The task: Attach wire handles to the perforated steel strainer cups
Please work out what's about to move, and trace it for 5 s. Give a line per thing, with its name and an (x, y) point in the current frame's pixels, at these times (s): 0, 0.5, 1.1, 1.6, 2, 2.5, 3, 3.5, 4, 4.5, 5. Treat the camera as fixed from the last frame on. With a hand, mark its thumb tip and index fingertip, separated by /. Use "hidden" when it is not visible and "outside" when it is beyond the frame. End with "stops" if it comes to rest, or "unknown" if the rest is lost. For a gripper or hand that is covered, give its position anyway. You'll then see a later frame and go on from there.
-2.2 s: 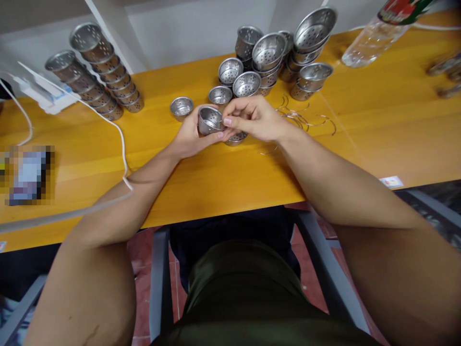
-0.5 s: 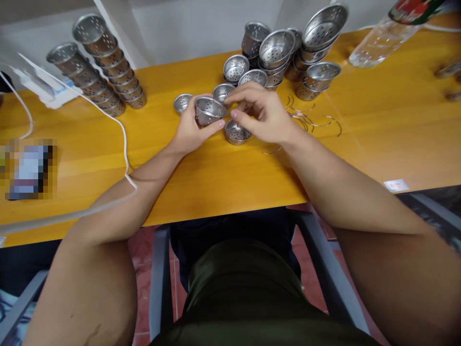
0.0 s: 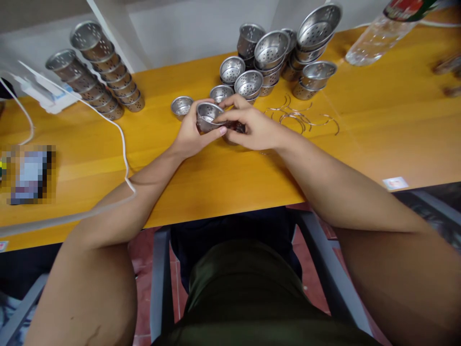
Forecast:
perforated steel strainer cup: (209, 117) (243, 74) (225, 86) (220, 90) stops
perforated steel strainer cup: (235, 129) (235, 129) (235, 129) (233, 134) (220, 122) (213, 113) (211, 110) (212, 111) (214, 119) (217, 121) (217, 124)
curved wire handle: hidden hidden hidden hidden hidden (264, 123) (258, 105) (243, 102) (225, 104) (221, 109) (217, 120)
left hand: (222, 134)/(214, 102) (220, 126)/(212, 98) (232, 149)/(229, 135) (230, 149)/(225, 142) (225, 140)/(215, 103) (222, 132)/(208, 96) (219, 131)/(205, 97) (215, 130)/(202, 98) (221, 135)/(216, 107) (221, 142)/(219, 110) (228, 149)/(220, 110)
right hand: (213, 142)/(213, 130) (242, 83)/(248, 83) (226, 95)/(227, 95) (227, 92)/(227, 83) (270, 125)/(277, 119) (259, 134)/(276, 119) (241, 110)/(255, 100) (234, 107)/(242, 96) (221, 107)/(231, 107) (216, 113)/(225, 113) (213, 120)/(219, 116)

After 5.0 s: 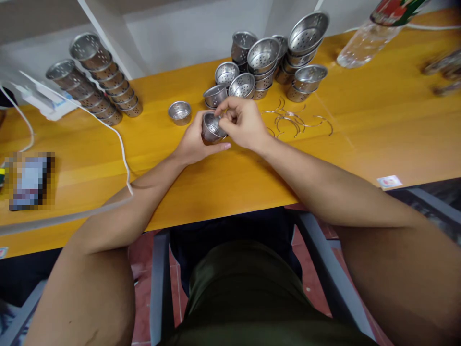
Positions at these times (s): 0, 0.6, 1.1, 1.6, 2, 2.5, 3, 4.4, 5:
perforated steel strainer cup: (213, 128) (206, 125) (207, 125) (206, 123) (207, 123) (203, 119) (201, 112) (173, 98) (191, 92)
curved wire handle: (213, 124) (211, 123) (210, 128) (210, 126) (210, 126) (205, 120) (202, 114) hidden hidden
left hand: (225, 151)/(217, 114) (217, 132)/(213, 118) (221, 142)/(212, 115) (221, 140)/(212, 112) (221, 142)/(213, 112) (218, 136)/(206, 107) (213, 127)/(200, 98) (174, 102)/(170, 98) (196, 124)/(179, 102)
right hand: (210, 124)/(215, 120) (214, 135)/(219, 128) (217, 132)/(220, 128) (215, 132)/(219, 125) (215, 134)/(220, 127) (215, 129)/(214, 121) (213, 133)/(208, 112) (218, 121)/(219, 114) (242, 101)/(253, 111)

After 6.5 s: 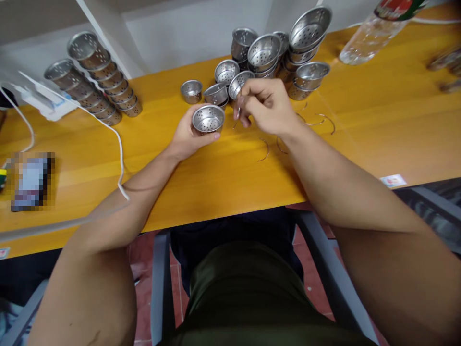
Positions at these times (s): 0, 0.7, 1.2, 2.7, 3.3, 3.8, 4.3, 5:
perforated steel strainer cup: (208, 120) (213, 119) (212, 120) (215, 127) (213, 131) stops
curved wire handle: (237, 112) (239, 101) (223, 110) (214, 123) (213, 133) stops
left hand: (216, 143)/(209, 108) (218, 141)/(210, 107) (215, 144)/(212, 108) (227, 152)/(217, 110) (225, 147)/(219, 118) (223, 146)/(217, 117) (225, 147)/(218, 123) (222, 147)/(216, 119)
right hand: (226, 104)/(239, 112) (225, 79)/(231, 98) (207, 105)/(215, 111) (209, 117)/(212, 118) (219, 139)/(222, 132) (212, 142)/(222, 132) stops

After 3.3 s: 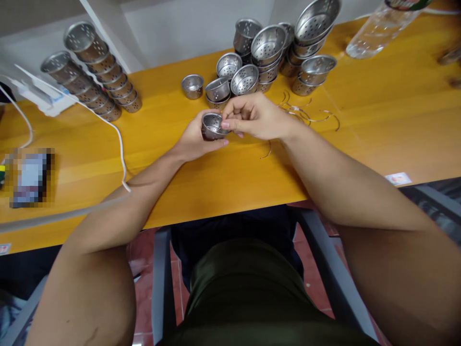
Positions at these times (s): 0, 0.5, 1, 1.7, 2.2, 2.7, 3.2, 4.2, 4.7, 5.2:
perforated steel strainer cup: (214, 127) (213, 126) (212, 125) (212, 124) (209, 119) (204, 116) (201, 111) (192, 99) stops
curved wire handle: (215, 129) (213, 128) (213, 129) (212, 127) (210, 120) (206, 117) hidden hidden hidden hidden
left hand: (226, 144)/(220, 113) (224, 143)/(218, 113) (227, 144)/(219, 119) (223, 143)/(217, 115) (221, 134)/(213, 108) (218, 130)/(205, 103) unknown
right hand: (220, 135)/(224, 128) (213, 138)/(223, 127) (216, 139)/(223, 128) (216, 138)/(223, 128) (215, 123)/(219, 113) (216, 135)/(214, 122) (217, 118)/(220, 112) stops

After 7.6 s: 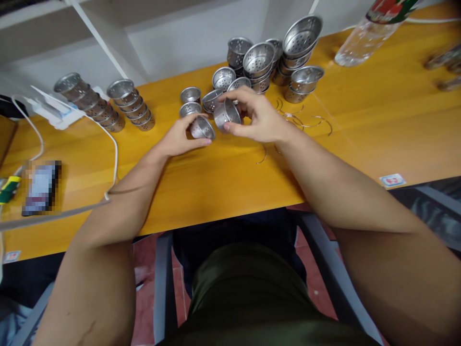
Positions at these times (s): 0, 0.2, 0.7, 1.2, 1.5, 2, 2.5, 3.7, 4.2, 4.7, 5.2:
stack of steel strainer cups: (132, 105) (132, 105) (117, 101) (119, 105) stops
perforated steel strainer cup: (202, 129) (179, 124) (161, 116) (176, 106) (193, 116) (196, 118) (197, 114) (218, 131) (218, 130) (215, 132) (210, 130)
perforated steel strainer cup: (227, 115) (229, 131) (228, 134) (235, 127) stops
curved wire handle: hidden hidden hidden hidden (264, 115) (259, 121) (252, 95) (223, 107) (218, 117) (215, 126) (210, 132)
left hand: (212, 146)/(208, 119) (187, 140)/(186, 118) (170, 125)/(162, 114) (191, 124)/(168, 92) (205, 137)/(191, 101) (205, 138)/(193, 103) (211, 133)/(194, 100) (222, 155)/(219, 119) (221, 152)/(216, 119) (229, 152)/(218, 118) (225, 142)/(213, 122)
right hand: (218, 134)/(212, 107) (220, 146)/(209, 117) (220, 147)/(213, 128) (225, 131)/(229, 114) unknown

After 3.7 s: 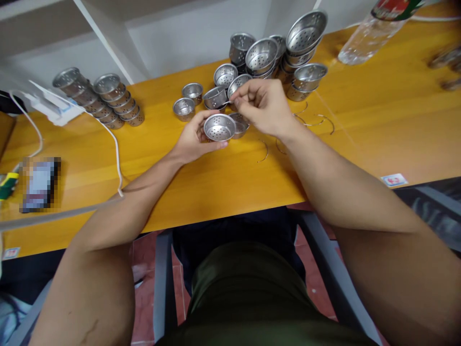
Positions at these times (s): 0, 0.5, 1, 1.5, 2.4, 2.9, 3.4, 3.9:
perforated steel strainer cup: (219, 129) (219, 128) (216, 129) (211, 128) (209, 126) (205, 121) (206, 121) (181, 100)
curved wire handle: (225, 104) (220, 114) (216, 124) (212, 129) (212, 129) (207, 123) (207, 123) hidden
left hand: (223, 153)/(220, 117) (222, 150)/(217, 117) (230, 150)/(219, 115) (226, 140)/(215, 120) (223, 142)/(213, 117) (216, 137)/(210, 111) (216, 144)/(210, 109) (201, 118)/(177, 90)
right hand: (221, 105)/(226, 107) (215, 117)/(222, 118) (211, 115)/(217, 121) (221, 130)/(223, 125) (221, 135)/(222, 127) (214, 131)/(217, 124) (216, 138)/(218, 135) (218, 112)/(222, 113)

